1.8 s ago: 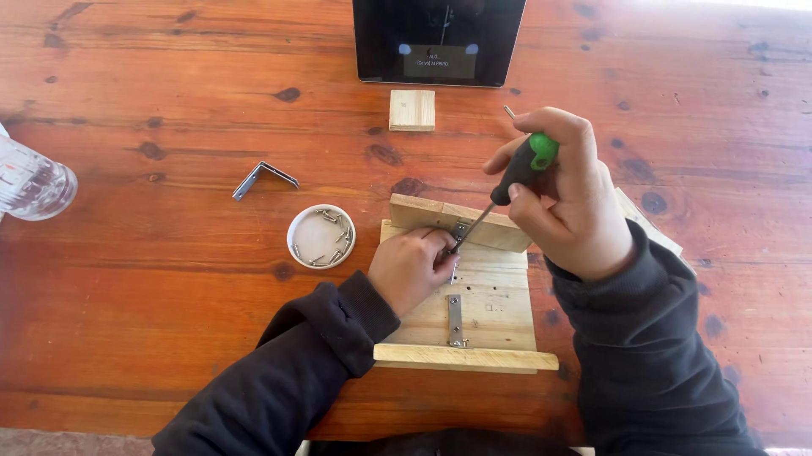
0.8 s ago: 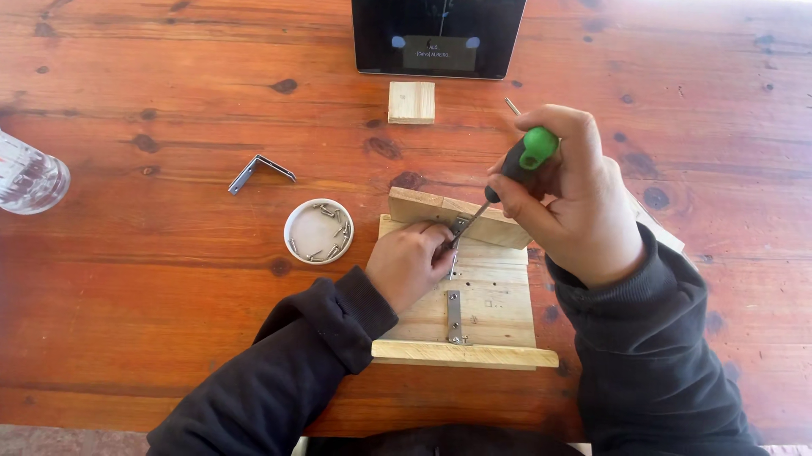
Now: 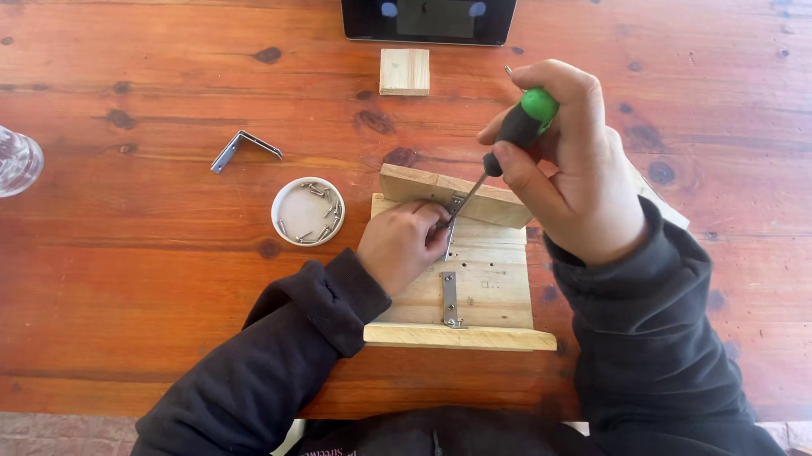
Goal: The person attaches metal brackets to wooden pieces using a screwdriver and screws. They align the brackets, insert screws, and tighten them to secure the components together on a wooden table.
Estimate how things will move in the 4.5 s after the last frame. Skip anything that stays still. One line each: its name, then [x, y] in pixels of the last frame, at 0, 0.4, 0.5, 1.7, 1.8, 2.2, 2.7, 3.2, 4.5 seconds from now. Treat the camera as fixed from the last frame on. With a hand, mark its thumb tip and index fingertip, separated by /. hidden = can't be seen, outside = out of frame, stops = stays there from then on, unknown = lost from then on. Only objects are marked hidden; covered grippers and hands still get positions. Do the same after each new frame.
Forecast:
green and black screwdriver: [501, 152] [505, 155] [509, 157] [500, 156] [504, 160] [487, 159] [490, 144] [463, 177] [482, 157]
right hand: [508, 152]/[518, 90] [474, 138]/[539, 89] [476, 139]/[542, 79] [470, 148]/[532, 102] [468, 149]/[532, 104] [509, 148]/[503, 76] [455, 112]/[513, 85] [479, 178]/[456, 109] [447, 162]/[495, 105]

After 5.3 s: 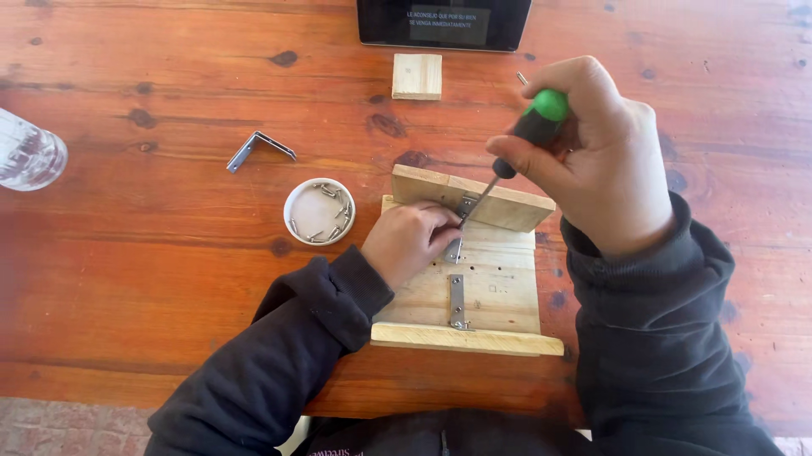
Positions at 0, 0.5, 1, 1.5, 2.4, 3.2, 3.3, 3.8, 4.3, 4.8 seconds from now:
green and black screwdriver: [514, 155] [501, 159] [506, 169] [519, 158] [494, 159] [500, 149] [489, 152] [500, 156] [489, 162] [497, 165]
left hand: [461, 233]/[457, 226] [449, 248]/[454, 224] [451, 253]/[453, 229] [450, 252]/[450, 229] [464, 223]/[456, 224] [464, 223]/[456, 221] [463, 224]/[457, 221] [462, 228]/[460, 220] [459, 230]/[461, 222] [469, 227]/[463, 217]
right hand: [491, 150]/[525, 104] [524, 140]/[503, 91] [477, 169]/[512, 129] [511, 108]/[536, 114] [461, 144]/[490, 102] [464, 125]/[508, 82] [483, 136]/[495, 80] [466, 125]/[502, 95] [496, 140]/[478, 95] [455, 145]/[511, 118]

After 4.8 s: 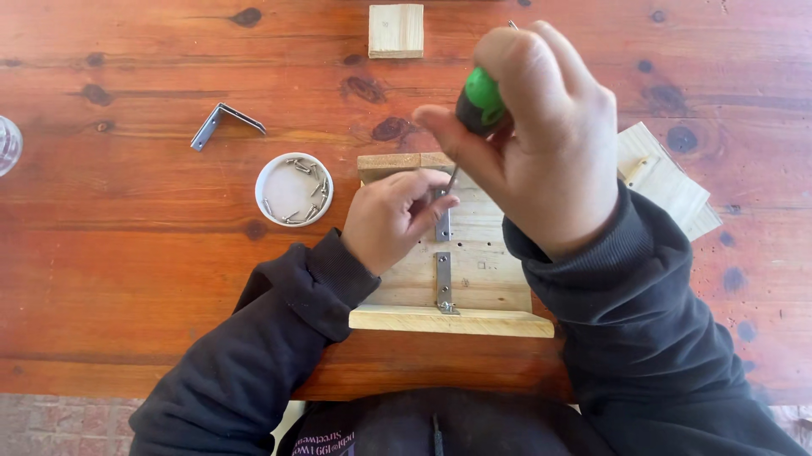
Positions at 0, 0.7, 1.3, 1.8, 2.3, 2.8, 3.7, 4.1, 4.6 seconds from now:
green and black screwdriver: [468, 129] [468, 111] [468, 133] [468, 150] [474, 133] [456, 143] [447, 117] [452, 138] [485, 135]
left hand: [452, 199]/[445, 188] [442, 193]/[445, 180] [484, 154]/[476, 145] [474, 172]/[458, 173] [471, 148]/[443, 148] [457, 153]/[433, 164] [462, 141]/[461, 133] [453, 155]/[479, 147] [498, 177]/[483, 139]
right hand: [419, 107]/[482, 70] [450, 113]/[487, 49] [427, 121]/[504, 109] [438, 134]/[455, 115] [418, 121]/[491, 103] [413, 129]/[438, 101] [441, 100]/[410, 30] [412, 119]/[420, 66] [529, 99]/[483, 58]

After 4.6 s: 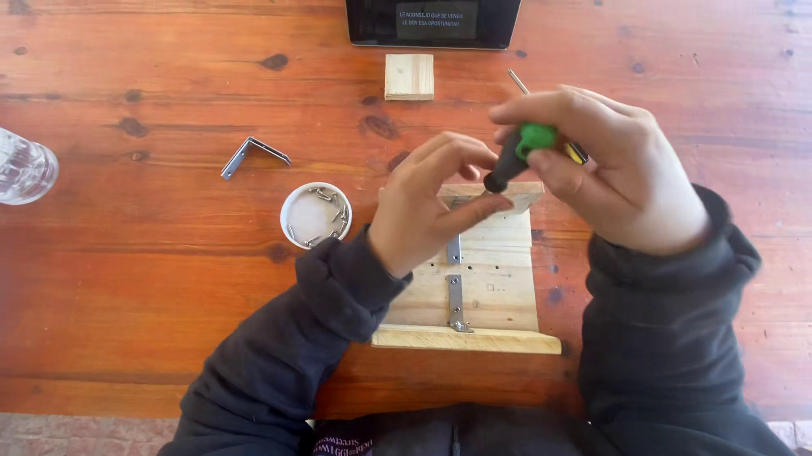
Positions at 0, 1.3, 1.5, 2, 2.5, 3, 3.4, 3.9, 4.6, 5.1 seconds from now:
green and black screwdriver: [504, 171] [491, 167] [485, 164] [481, 161] [500, 170] [527, 154] [543, 170] [533, 190] [532, 188] [537, 182]
left hand: [513, 206]/[499, 175] [504, 198]/[492, 171] [503, 189]/[473, 178] [501, 181]/[464, 177] [490, 195]/[491, 189] [441, 273]/[452, 265] [425, 266]/[454, 256] [326, 213]/[335, 206] [326, 215]/[327, 207] [462, 266]/[467, 262]
right hand: [542, 144]/[504, 111] [466, 146]/[518, 140] [458, 148]/[496, 129] [487, 141]/[479, 99] [482, 143]/[517, 143] [515, 137]/[541, 98] [533, 159]/[559, 116] [546, 172]/[546, 141] [531, 173]/[542, 151] [535, 166]/[550, 144]

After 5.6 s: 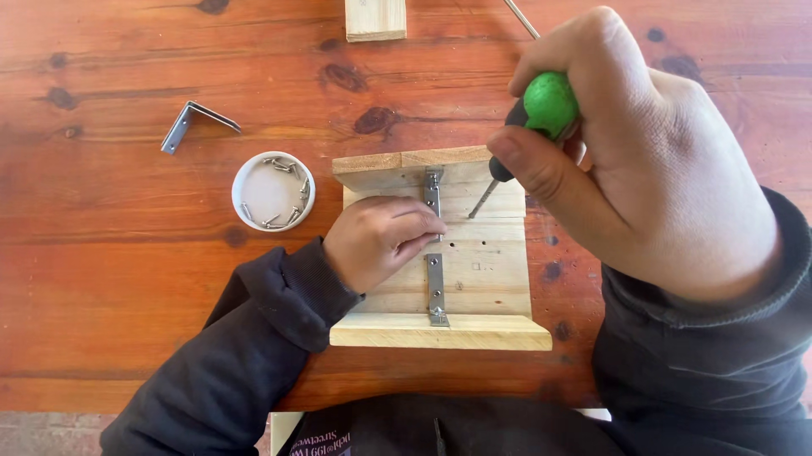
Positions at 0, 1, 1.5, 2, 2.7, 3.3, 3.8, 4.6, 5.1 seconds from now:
green and black screwdriver: [518, 144] [530, 135] [527, 136] [515, 153] [518, 159] [470, 171] [458, 178] [454, 171] [421, 177]
right hand: [502, 134]/[542, 88] [529, 119]/[556, 75] [523, 117]/[553, 73] [502, 153]/[520, 89] [493, 157]/[542, 15] [449, 171]/[466, 67] [459, 196]/[468, 51] [433, 181]/[466, 90] [442, 173]/[410, 74]

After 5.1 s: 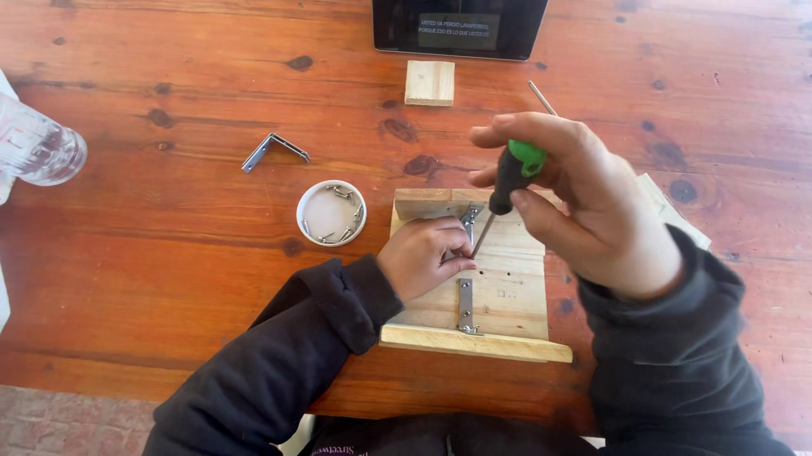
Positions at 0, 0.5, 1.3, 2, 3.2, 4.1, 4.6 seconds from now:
green and black screwdriver: [505, 193] [521, 195] [528, 187] [517, 195] [535, 200] [521, 195] [505, 188]
left hand: [476, 265]/[463, 257] [478, 269]/[469, 256] [475, 266]/[467, 258] [474, 270]/[469, 255] [480, 264]/[474, 257] [475, 258]/[482, 256] [474, 255]/[485, 254]
right hand: [519, 192]/[510, 125] [493, 183]/[534, 132] [495, 173]/[533, 123] [488, 184]/[524, 134] [486, 179]/[560, 142] [476, 194]/[542, 158] [490, 178]/[493, 115]

